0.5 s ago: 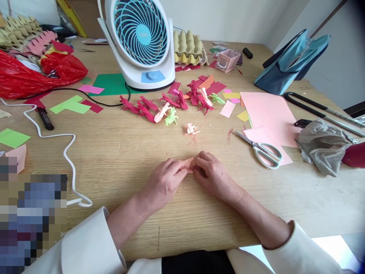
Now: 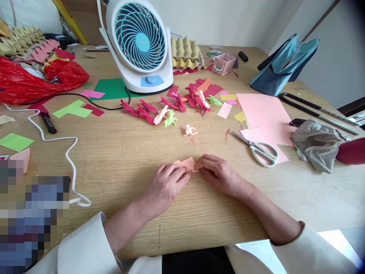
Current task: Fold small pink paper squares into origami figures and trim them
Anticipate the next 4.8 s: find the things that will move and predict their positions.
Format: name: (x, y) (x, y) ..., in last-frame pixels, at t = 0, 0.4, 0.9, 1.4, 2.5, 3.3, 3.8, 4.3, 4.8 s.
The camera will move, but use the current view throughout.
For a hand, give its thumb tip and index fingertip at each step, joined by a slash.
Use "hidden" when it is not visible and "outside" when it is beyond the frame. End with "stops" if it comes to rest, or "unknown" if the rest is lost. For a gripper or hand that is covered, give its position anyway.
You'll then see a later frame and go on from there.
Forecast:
small folded pink paper: (187, 164) (187, 164) (187, 165) (188, 165) (193, 154) (191, 162) (187, 157) (189, 157) (191, 156)
left hand: (181, 180)/(193, 171) (182, 182)/(191, 173) (178, 183)/(188, 173) (177, 182)/(187, 175) (190, 155)/(188, 161) (188, 156)/(186, 163) (184, 154)/(183, 153) (190, 159)/(188, 152) (191, 161)/(192, 162)
right hand: (203, 169)/(195, 172) (202, 180)/(191, 175) (204, 180)/(196, 179) (205, 176)/(198, 180) (191, 158)/(196, 161) (193, 158)/(198, 163) (199, 159)/(196, 154) (194, 165)/(193, 165) (193, 158)/(199, 161)

